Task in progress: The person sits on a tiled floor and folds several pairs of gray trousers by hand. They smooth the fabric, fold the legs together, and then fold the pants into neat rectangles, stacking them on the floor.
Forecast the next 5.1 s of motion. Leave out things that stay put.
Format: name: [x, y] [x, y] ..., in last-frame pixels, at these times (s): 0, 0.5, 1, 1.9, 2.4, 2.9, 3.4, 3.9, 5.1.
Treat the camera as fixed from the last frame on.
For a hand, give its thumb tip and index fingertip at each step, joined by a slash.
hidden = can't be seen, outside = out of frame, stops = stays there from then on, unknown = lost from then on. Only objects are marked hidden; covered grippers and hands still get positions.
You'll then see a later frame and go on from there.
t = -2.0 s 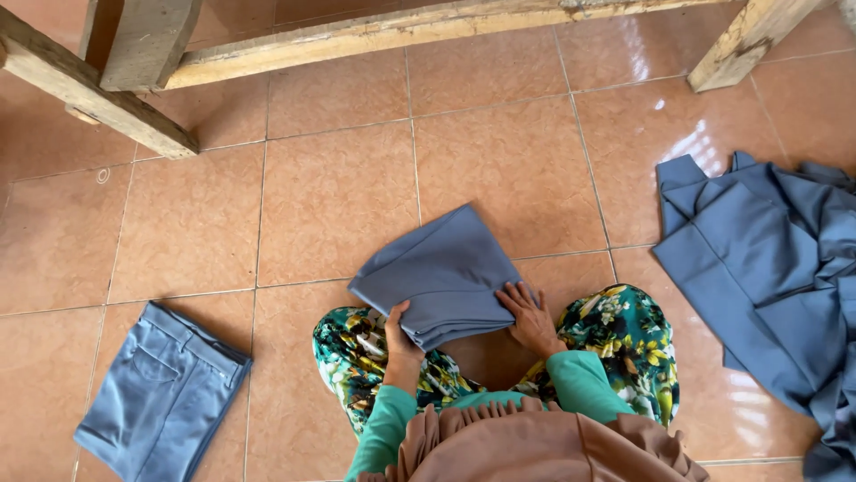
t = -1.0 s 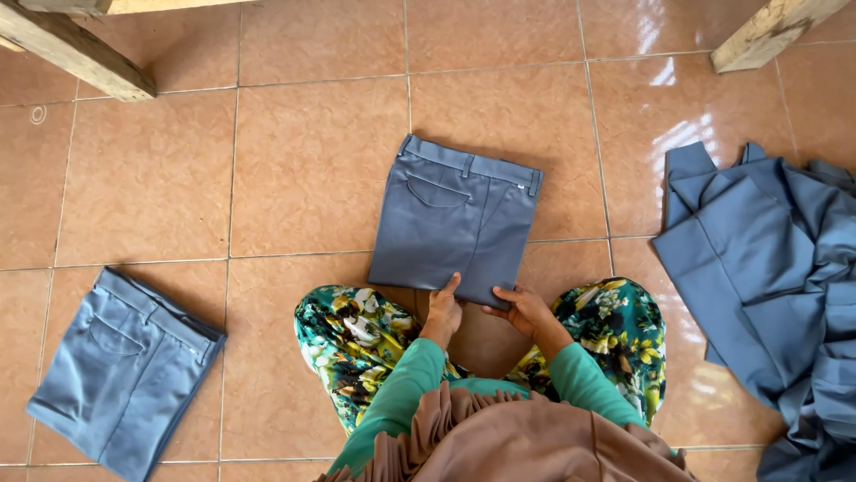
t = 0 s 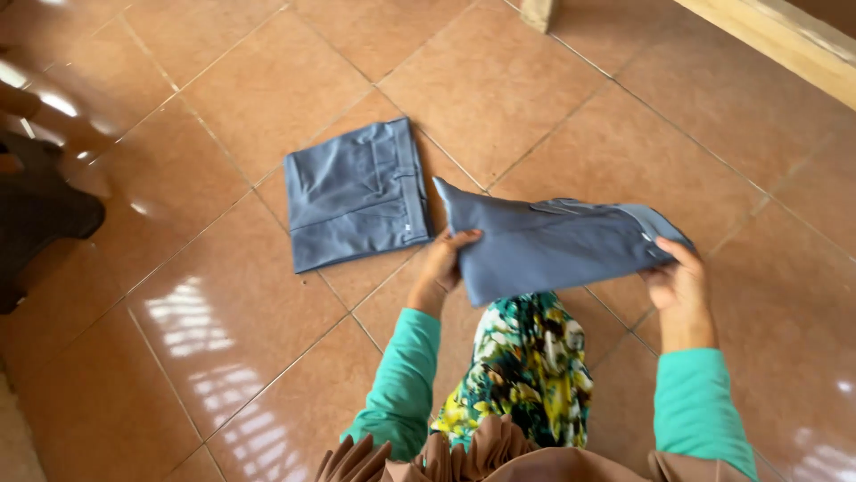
gray trousers: [555, 248] [335, 172] [355, 195] [397, 270] [398, 262] [398, 262] [398, 262] hidden hidden
gray trousers: [356, 194] [356, 194] [386, 198] [435, 204] hidden hidden hidden hidden hidden
left hand: [480, 236]/[479, 230] [283, 200]/[268, 186] [300, 237]/[285, 229] [373, 328]/[341, 323] [449, 261]/[436, 236] [545, 273]/[543, 249] [669, 365]/[678, 343] outside outside
right hand: [655, 238]/[659, 223] [410, 189]/[431, 173] [418, 232]/[443, 208] [485, 263]/[488, 245] [535, 269]/[543, 248] [592, 296]/[611, 282] [716, 412]/[746, 410] outside outside

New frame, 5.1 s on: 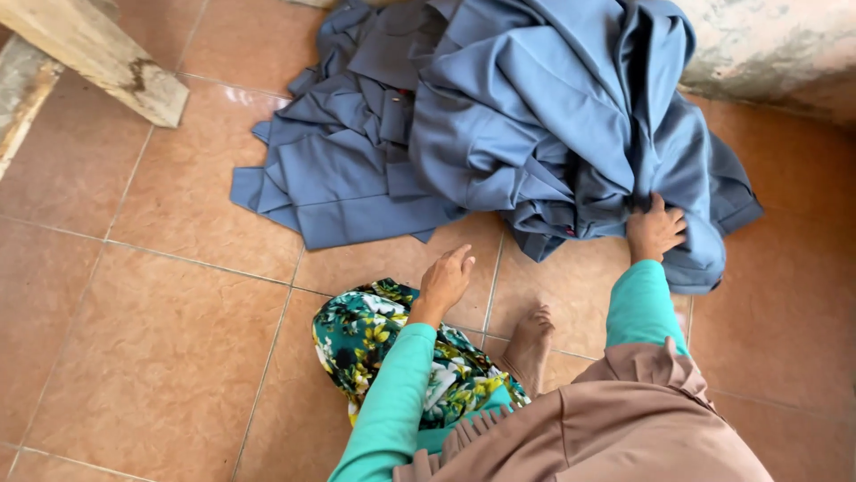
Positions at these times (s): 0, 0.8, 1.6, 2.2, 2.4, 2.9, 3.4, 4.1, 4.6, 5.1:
gray trousers: [669, 181] [569, 188] [498, 191] [497, 186] [491, 177] [485, 171] [443, 215] [370, 287] [241, 403] [224, 424]
left hand: [471, 260]/[471, 247] [476, 317]/[465, 274] [334, 276]/[331, 271] [367, 289]/[343, 264] [364, 274]/[349, 260] [340, 263]/[336, 262] [263, 296]/[282, 298] [209, 392]/[205, 405] outside outside
right hand: [640, 206]/[656, 194] [488, 163]/[485, 156] [465, 316]/[419, 299] [399, 188]/[396, 185] [383, 143]/[388, 138] [364, 112]/[361, 108] [311, 313]/[295, 301] [313, 347]/[276, 345] [298, 428]/[266, 432] [269, 444]/[254, 451]

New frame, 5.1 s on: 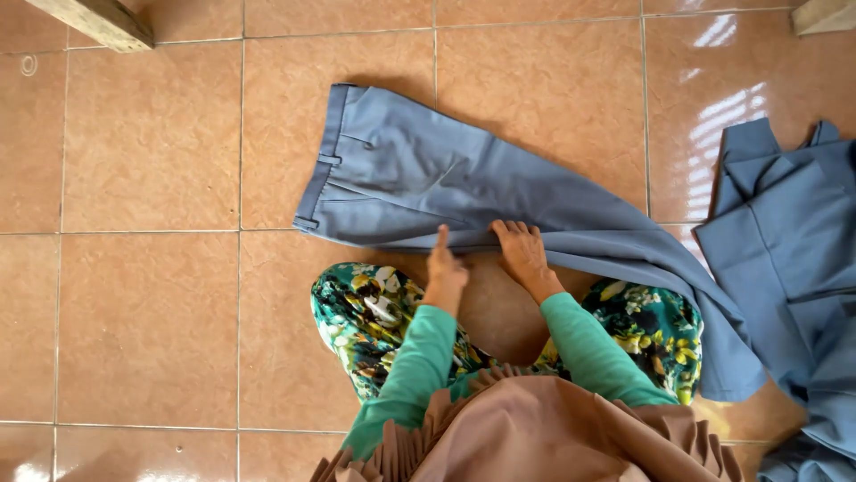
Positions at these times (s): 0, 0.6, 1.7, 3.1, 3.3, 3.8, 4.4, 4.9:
gray trousers: [515, 194] [484, 188] [399, 166] [389, 179] [392, 178] [390, 177] [402, 176] [402, 180]
left hand: [438, 219]/[437, 243] [409, 221]/[381, 192] [443, 161]/[456, 167] [376, 226]/[361, 235] [369, 224]/[360, 230] [391, 206]/[375, 218] [448, 153]/[457, 143] [458, 144]/[454, 138]
right hand: [506, 241]/[497, 230] [546, 257]/[536, 239] [558, 205]/[551, 200] [554, 228]/[570, 228] [562, 222]/[573, 225] [563, 247]/[575, 247] [587, 244]/[597, 244] [595, 242]/[605, 243]

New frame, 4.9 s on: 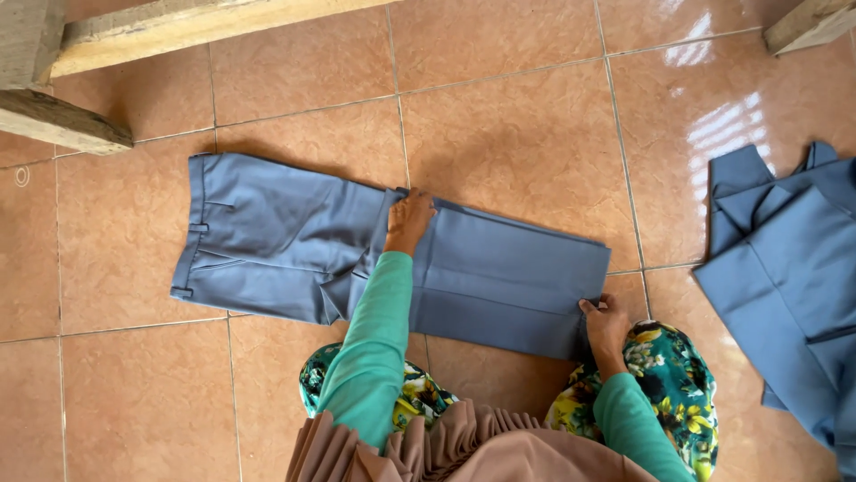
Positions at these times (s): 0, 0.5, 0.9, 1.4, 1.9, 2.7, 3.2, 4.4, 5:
gray trousers: [381, 254] [385, 251] [384, 252] [383, 253] [475, 274] [386, 274] [396, 256] [492, 283] [477, 260]
left hand: [433, 210]/[429, 204] [437, 195]/[431, 189] [438, 196]/[434, 192] [438, 197]/[434, 190] [537, 227]/[535, 215] [548, 357]/[529, 343] [408, 286]/[393, 286] [540, 377]/[533, 346] [545, 369]/[543, 356]
right hand: [585, 298]/[597, 296] [585, 298]/[598, 297] [596, 293]/[605, 292] [571, 290]/[591, 290] [739, 332]/[747, 293] [445, 262]/[477, 226] [550, 312]/[567, 294] [591, 336]/[608, 288] [532, 325]/[527, 297]

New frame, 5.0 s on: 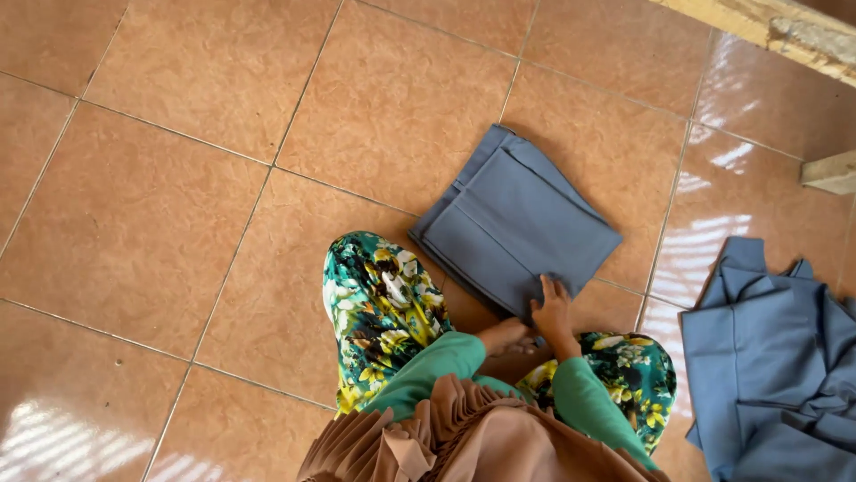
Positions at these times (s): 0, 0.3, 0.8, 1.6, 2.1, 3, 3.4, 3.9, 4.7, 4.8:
gray trousers: [515, 225] [523, 233] [523, 229] [507, 238] [470, 215] [516, 228] [511, 229] [514, 235] [518, 227] [518, 223]
left hand: [540, 334]/[536, 328] [481, 251]/[471, 241] [437, 230]/[430, 224] [463, 262]/[463, 256] [572, 224]/[525, 197] [442, 250]/[423, 240] [441, 234]/[426, 220] [457, 186]/[449, 178] [429, 249]/[423, 245] [423, 258]/[417, 259]
right hand: [534, 300]/[544, 273] [543, 305]/[553, 275] [532, 315]/[542, 285] [526, 327]/[538, 283] [499, 299]/[499, 283] [557, 304]/[567, 299] [563, 294]/[567, 296] [596, 234]/[596, 238] [556, 318]/[564, 319] [550, 326]/[559, 325]

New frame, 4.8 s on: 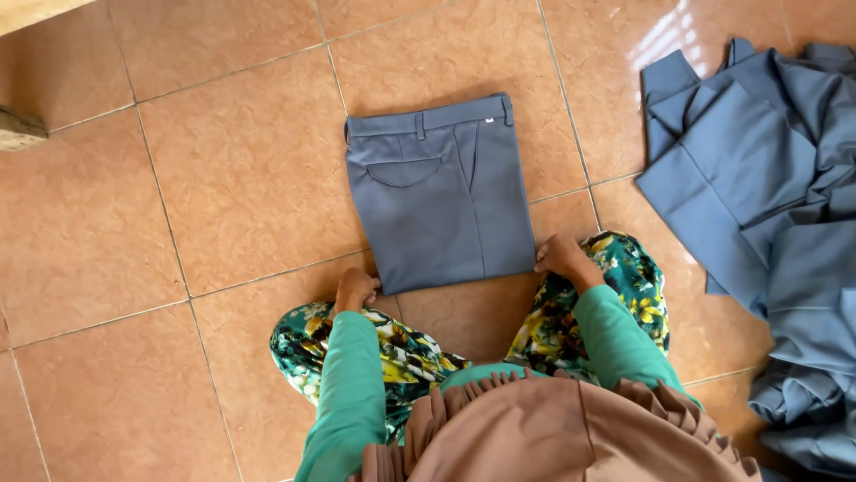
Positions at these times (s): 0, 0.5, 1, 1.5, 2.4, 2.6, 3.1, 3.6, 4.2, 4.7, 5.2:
gray trousers: [441, 195] [438, 199] [440, 194] [440, 194] [456, 194] [457, 195] [402, 206] [189, 324] [205, 369] [176, 391] [176, 391]
left hand: [378, 284]/[376, 287] [370, 282]/[365, 282] [470, 253]/[463, 224] [413, 218]/[393, 192] [412, 214]/[379, 221] [413, 212]/[397, 222] [353, 207]/[334, 208] [136, 339]/[115, 343] [173, 393]/[161, 401] [154, 405]/[107, 405] [207, 360]/[181, 364]
right hand: [530, 268]/[540, 261] [532, 256]/[544, 259] [473, 235]/[481, 202] [476, 214]/[490, 183] [499, 188]/[522, 171] [497, 186]/[513, 173] [438, 193]/[452, 162] [238, 284]/[247, 251] [259, 361]/[273, 322] [236, 349]/[227, 310] [223, 347]/[203, 320]

